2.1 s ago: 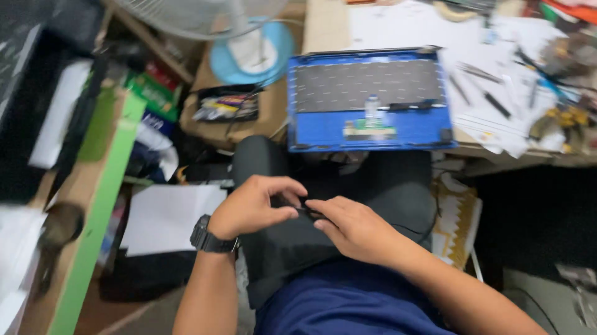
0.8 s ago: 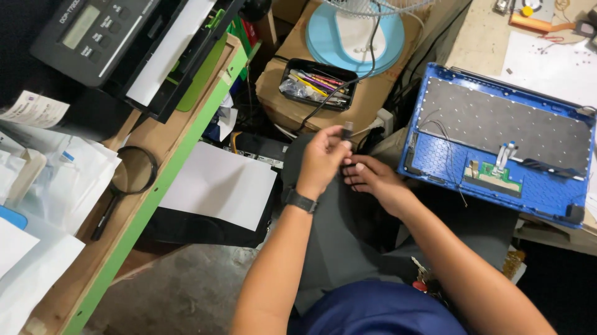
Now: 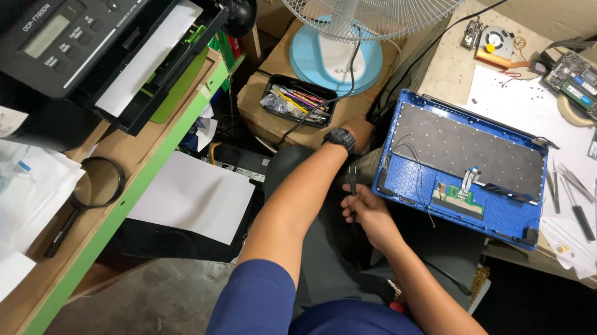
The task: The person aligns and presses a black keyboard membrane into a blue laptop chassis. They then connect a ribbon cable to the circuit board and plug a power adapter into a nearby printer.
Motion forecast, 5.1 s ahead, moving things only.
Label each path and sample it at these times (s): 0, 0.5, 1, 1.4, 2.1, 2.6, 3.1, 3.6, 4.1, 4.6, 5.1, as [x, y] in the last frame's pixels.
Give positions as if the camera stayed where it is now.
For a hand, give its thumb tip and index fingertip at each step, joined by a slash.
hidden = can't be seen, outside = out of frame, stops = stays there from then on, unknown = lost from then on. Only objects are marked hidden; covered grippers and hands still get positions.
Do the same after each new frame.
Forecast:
black power plug with cord: [353, 177] [341, 175] [348, 137] [348, 129] [348, 130] [345, 122] [329, 119] [331, 123] [333, 123] [335, 125] [332, 128]
white power strip: [356, 135] [338, 119] [331, 115] [324, 118] [323, 128] [318, 126] [309, 124] [312, 123] stops
left hand: [361, 140]/[368, 132] [331, 120]/[332, 111] [322, 118]/[321, 108] [317, 122]/[314, 112] [315, 137]/[321, 124] [313, 141]/[314, 124] [302, 141]/[300, 125] [312, 137]/[303, 123] [318, 139]/[305, 125] [318, 138]/[306, 122] [318, 135]/[315, 112]
right hand: [350, 199]/[343, 190] [334, 186]/[328, 186] [344, 141]/[349, 131] [341, 133]/[340, 131] [338, 135]/[338, 127] [336, 127]/[335, 119] [325, 127]/[327, 125] [325, 128]/[327, 125] [327, 131]/[328, 125] stops

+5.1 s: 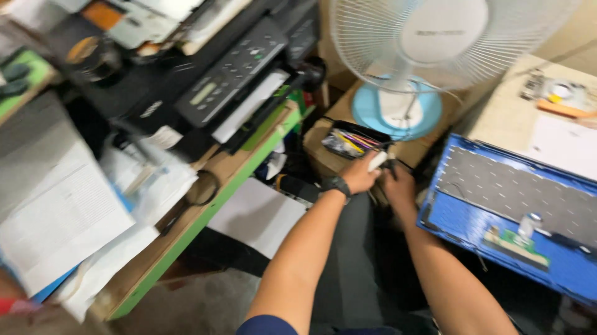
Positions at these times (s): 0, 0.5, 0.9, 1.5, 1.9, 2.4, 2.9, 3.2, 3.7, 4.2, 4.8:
black power plug with cord: [391, 166] [387, 165] [391, 164] [388, 170] [387, 200] [386, 187] [386, 174] [384, 174] [381, 174] [385, 172] [388, 175]
left hand: [378, 171]/[376, 149] [378, 171]/[373, 153] [379, 168]/[374, 150] [375, 170]/[373, 150] [375, 171]/[372, 152] [377, 172]/[374, 153] [377, 172]/[374, 155] [377, 172]/[376, 157] [377, 174]/[377, 154] [382, 175]/[382, 152] [373, 172]/[383, 164]
right hand: [386, 170]/[388, 165] [383, 169]/[383, 164] [386, 168]/[384, 164] [385, 173]/[387, 164] [391, 205]/[394, 193] [381, 203]/[380, 207] [387, 181]/[388, 175] [384, 180]/[387, 176] [379, 179]/[383, 175] [383, 176]/[387, 170] [388, 178]/[394, 168]

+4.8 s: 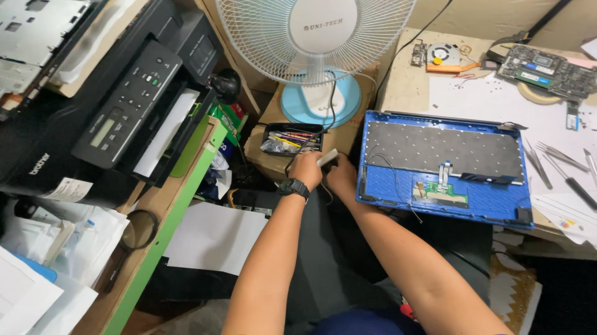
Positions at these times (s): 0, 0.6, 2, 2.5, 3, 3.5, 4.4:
white power strip: [326, 158] [315, 169] [323, 171] stops
silver metal backing plate: [39, 35] [39, 35] [39, 35] [39, 35] [39, 35] [39, 35] [65, 42]
left hand: [316, 165]/[324, 156] [310, 175]/[307, 163] [429, 213]/[423, 182] [431, 215]/[424, 187] [363, 202]/[357, 189] [60, 158]/[43, 147] [43, 74]/[41, 67]
right hand: [333, 167]/[337, 156] [321, 232]/[319, 209] [453, 228]/[454, 216] [449, 229]/[449, 217] [401, 206]/[396, 194] [287, 184]/[268, 176] [285, 168]/[273, 163]

